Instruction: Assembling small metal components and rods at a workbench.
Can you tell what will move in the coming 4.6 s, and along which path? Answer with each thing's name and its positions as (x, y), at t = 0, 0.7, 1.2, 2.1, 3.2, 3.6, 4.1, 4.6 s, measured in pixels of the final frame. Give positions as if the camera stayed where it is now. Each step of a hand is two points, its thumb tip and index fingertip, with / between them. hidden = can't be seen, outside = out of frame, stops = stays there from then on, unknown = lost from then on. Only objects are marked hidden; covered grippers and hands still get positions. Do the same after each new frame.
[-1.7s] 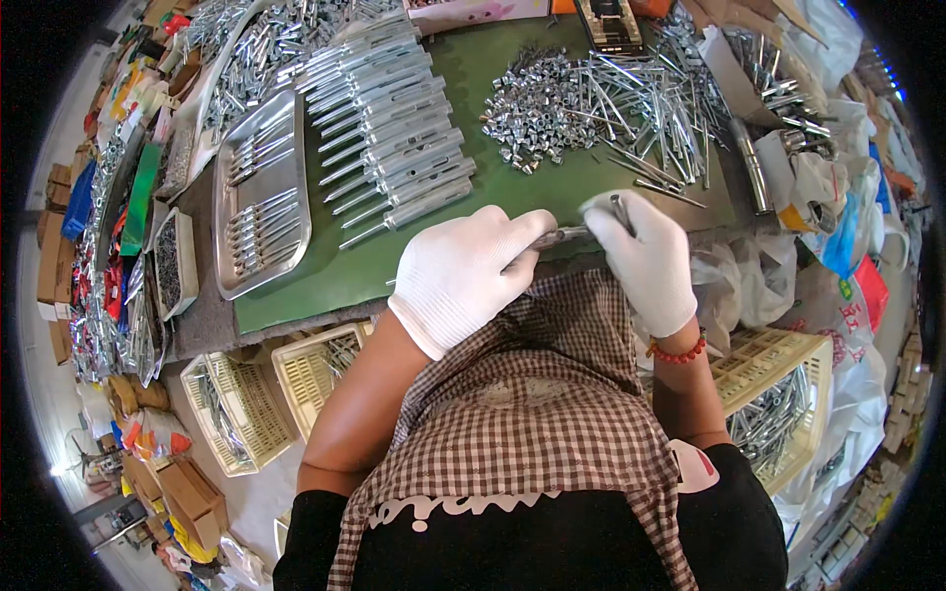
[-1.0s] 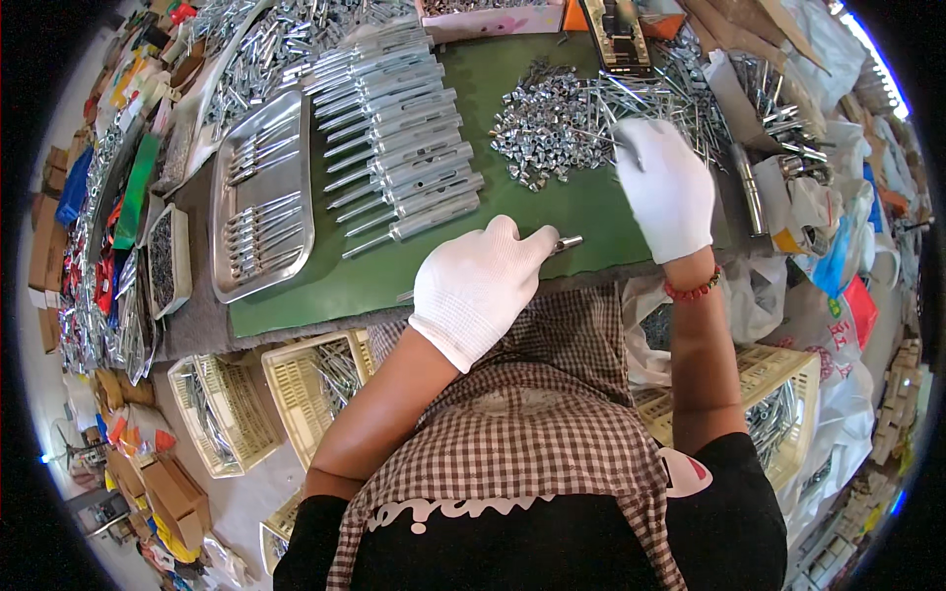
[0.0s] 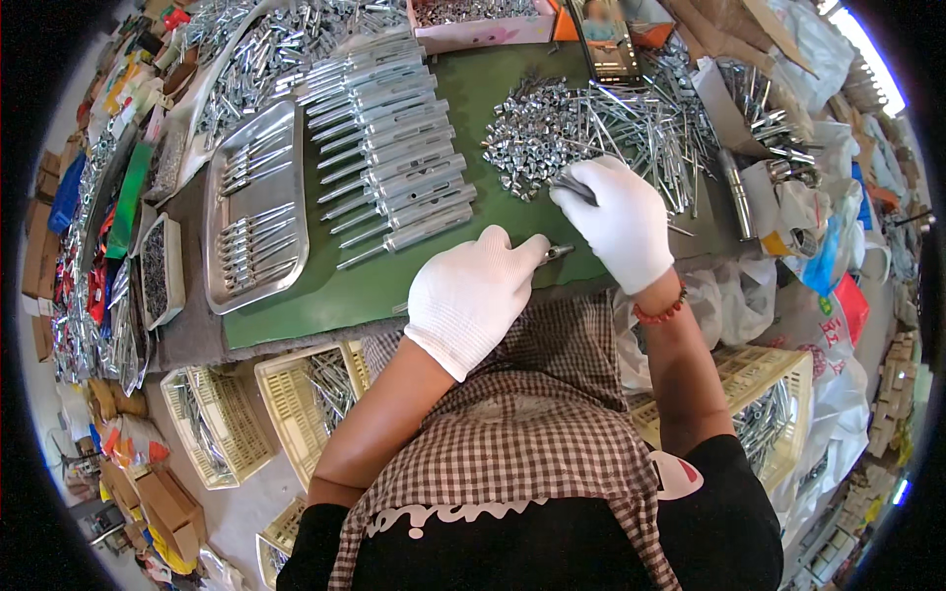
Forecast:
small dark metal hand tool: (576, 188) (598, 222) (574, 257) (599, 227) (617, 229) (585, 249) stops
right hand: (563, 196)/(569, 186) (575, 228)/(579, 215) (564, 259)/(568, 251) (578, 218)/(576, 230) (618, 220)/(596, 222) (577, 249)/(570, 235) (569, 251)/(571, 241) (566, 253)/(571, 242)

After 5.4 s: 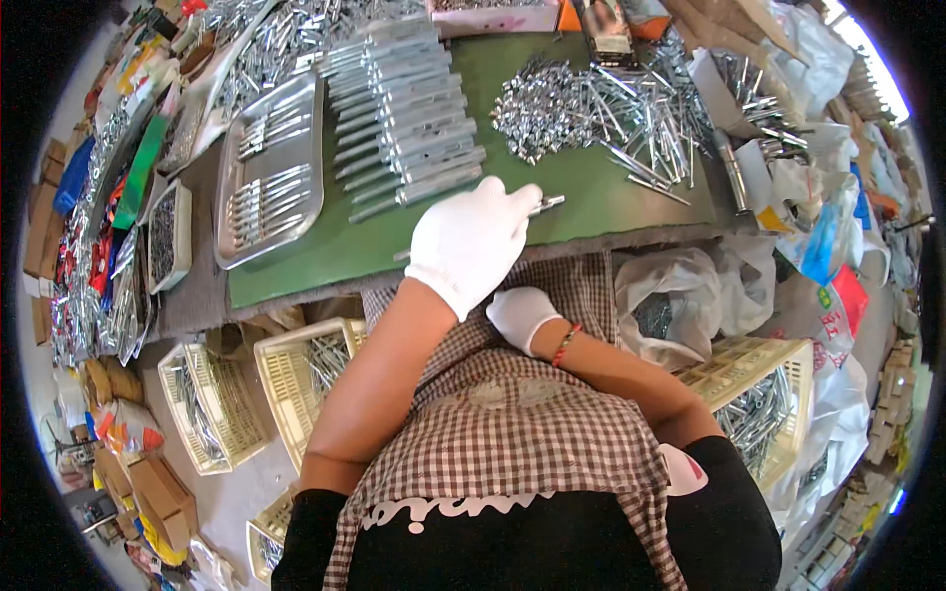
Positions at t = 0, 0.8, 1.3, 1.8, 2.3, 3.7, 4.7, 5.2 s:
small dark metal hand tool: hidden (594, 240) (595, 217) (575, 225) (591, 204) (604, 176) (568, 184) (570, 194)
silver metal tube with protruding rod: (538, 207) (542, 214) (541, 222) (545, 225) (555, 218) (339, 384) hidden hidden
silver metal tube with protruding rod: (420, 189) (420, 189) (420, 189) (420, 189) (420, 189) (420, 189) (507, 211) (517, 211)
left hand: (517, 220)/(524, 204) (520, 228)/(525, 210) (526, 234)/(533, 219) (526, 235)/(535, 218) (533, 240)/(540, 215) (319, 345)/(304, 325) (497, 236)/(497, 192) (486, 226)/(512, 199)
right hand: (504, 317)/(506, 319) (572, 247)/(568, 235) (578, 218)/(576, 205) (563, 227)/(566, 218) (572, 199)/(582, 196) (624, 141)/(588, 178) (554, 181)/(533, 200) (549, 206)/(550, 207)

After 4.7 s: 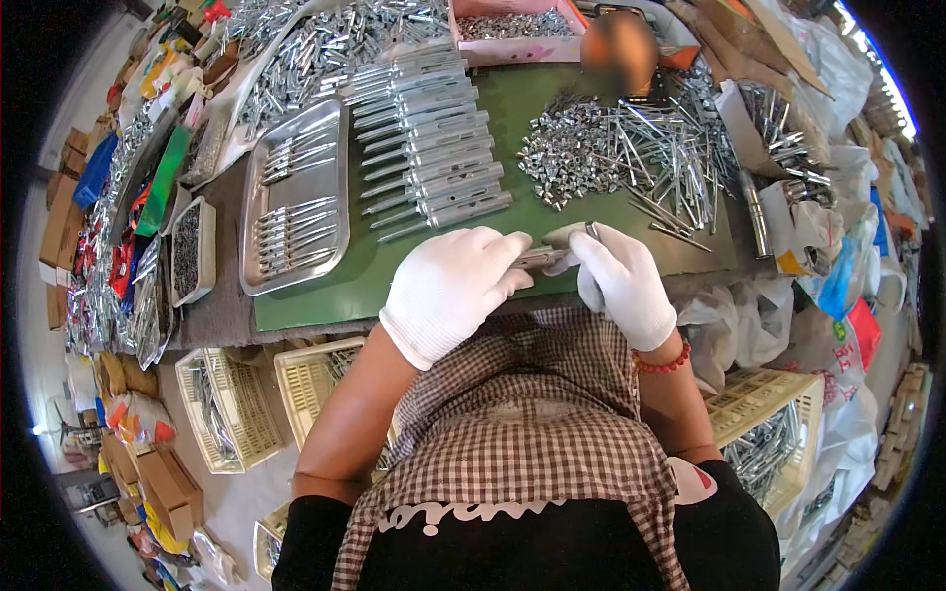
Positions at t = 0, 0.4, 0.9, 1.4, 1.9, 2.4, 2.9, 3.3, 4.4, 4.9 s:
small dark metal hand tool: (593, 233) (595, 242) (601, 242) (580, 143) (585, 129) (580, 143) (578, 259) (596, 251) (592, 250) (575, 255)
silver metal tube with protruding rod: (532, 259) (542, 259) (546, 256) (554, 259) stops
left hand: (521, 283)/(523, 239) (511, 272)/(538, 247) (521, 268)/(542, 244) (525, 273)/(539, 254) stops
right hand: (580, 232)/(558, 247) (573, 254)/(574, 253) (576, 256)/(574, 242) (579, 150)/(581, 146) (585, 133)/(583, 126) (574, 152)/(579, 146) (565, 261)/(568, 254) (577, 245)/(576, 237) (575, 258)/(570, 238) (568, 254)/(561, 243)

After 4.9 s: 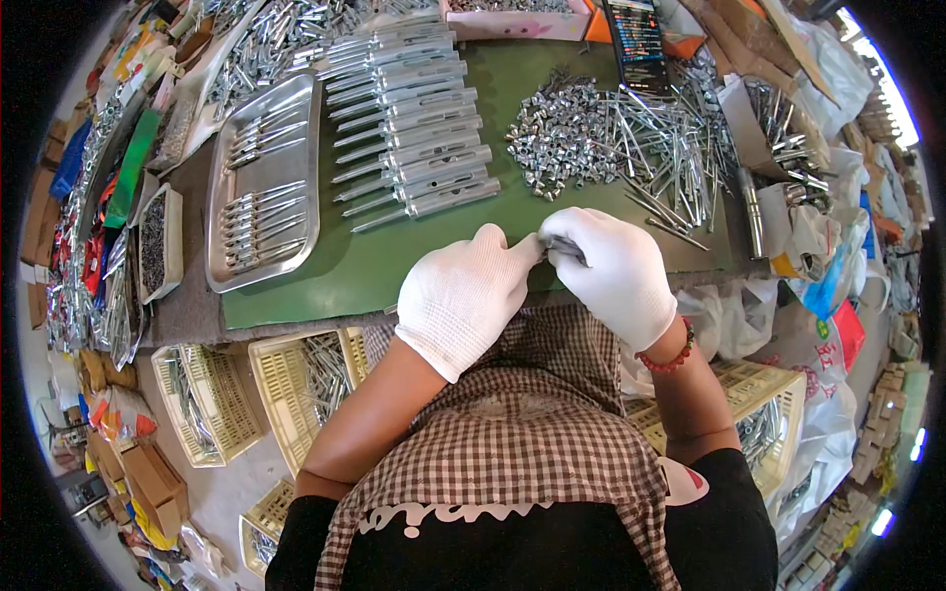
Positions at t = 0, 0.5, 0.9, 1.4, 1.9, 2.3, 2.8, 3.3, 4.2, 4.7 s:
small dark metal hand tool: (565, 248) (609, 199) (589, 211) (621, 205) (589, 210) (577, 189) (581, 217) (587, 235) (625, 154) (601, 156)
silver metal tube with protruding rod: (540, 254) (552, 246) (540, 250) (423, 300) hidden hidden hidden hidden hidden hidden
silver metal tube with protruding rod: (430, 204) (430, 204) (430, 204) (430, 204) (461, 193) (478, 222) (538, 241) (530, 256) (549, 252) (550, 254)
left hand: (514, 271)/(529, 247) (520, 267)/(532, 243) (523, 268)/(521, 253) (432, 307)/(422, 292) (442, 237)/(444, 207) (469, 233)/(463, 215) (511, 270)/(512, 232) (504, 271)/(530, 237) (517, 265)/(533, 248) (519, 266)/(534, 249)
right hand: (557, 247)/(550, 235) (598, 183)/(577, 209) (607, 172)/(564, 229) (646, 175)/(604, 220) (607, 174)/(564, 218) (567, 183)/(538, 193) (565, 218)/(539, 221) (562, 245)/(563, 249) (616, 156)/(615, 151) (591, 160)/(594, 151)

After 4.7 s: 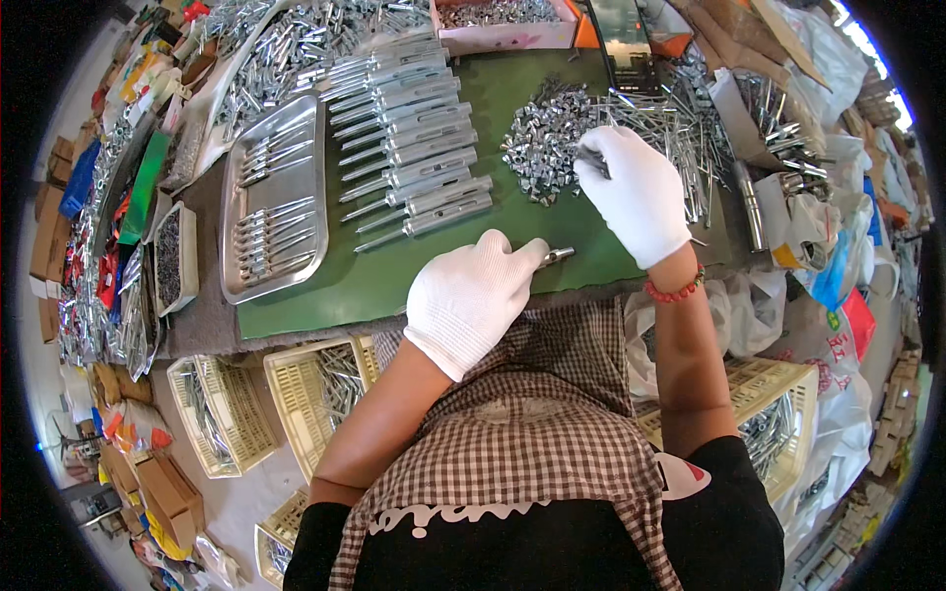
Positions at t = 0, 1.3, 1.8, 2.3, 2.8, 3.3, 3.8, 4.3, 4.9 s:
small dark metal hand tool: (594, 160) (581, 205) (579, 246) (566, 253) (630, 201) (597, 234) (605, 217) (579, 202) (587, 219)
silver metal tube with protruding rod: (550, 257) (550, 254) (549, 254) (549, 256) (560, 250) (409, 316) (338, 381) hidden hidden
silver metal tube with protruding rod: (427, 222) (427, 222) (427, 222) (427, 222) (427, 222) (427, 222) (427, 222) (471, 230) (470, 241)
left hand: (519, 270)/(533, 253) (521, 268)/(533, 250) (519, 270)/(532, 251) (517, 275)/(534, 249) (528, 273)/(539, 248) (531, 272)/(525, 264) (351, 379)/(337, 357) (460, 248)/(454, 222) (466, 264)/(463, 222)
right hand: (584, 164)/(588, 155) (577, 210)/(575, 202) (566, 253)/(560, 237) (565, 252)/(558, 244) (630, 173)/(586, 200) (615, 193)/(566, 241) (627, 181)/(583, 222) (556, 206)/(538, 204) (569, 218)/(539, 217)

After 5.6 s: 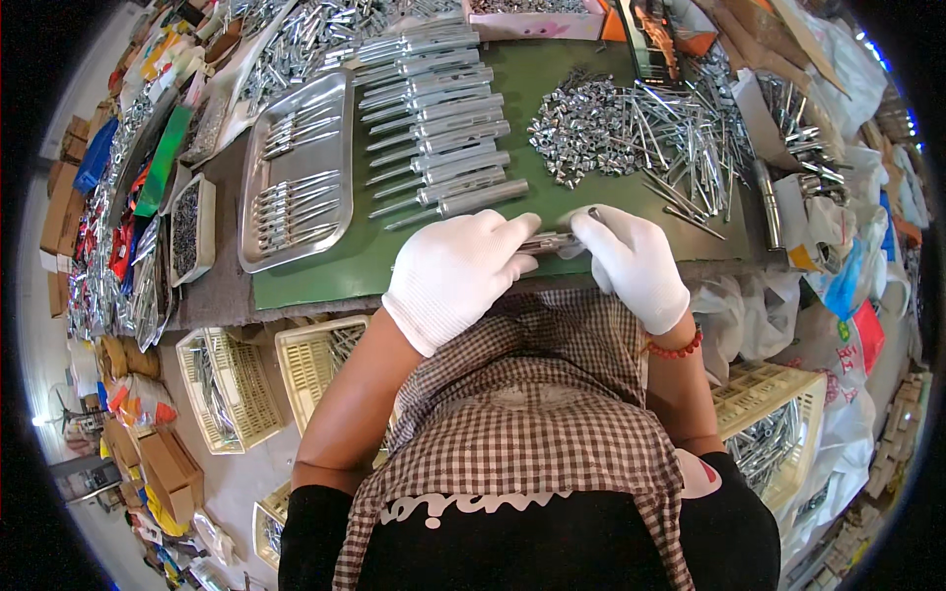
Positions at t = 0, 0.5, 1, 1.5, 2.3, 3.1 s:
small dark metal hand tool: (597, 217) (638, 207) (632, 162) (594, 237) (634, 179) (605, 239)
silver metal tube with protruding rod: (540, 244) (560, 246) stops
left hand: (524, 264)/(534, 223) (529, 259)/(550, 240) stops
right hand: (584, 215)/(570, 233) (617, 210)/(614, 199) (625, 172)/(630, 163) (577, 241)/(578, 226) (616, 180)/(629, 180) (585, 241)/(586, 231)

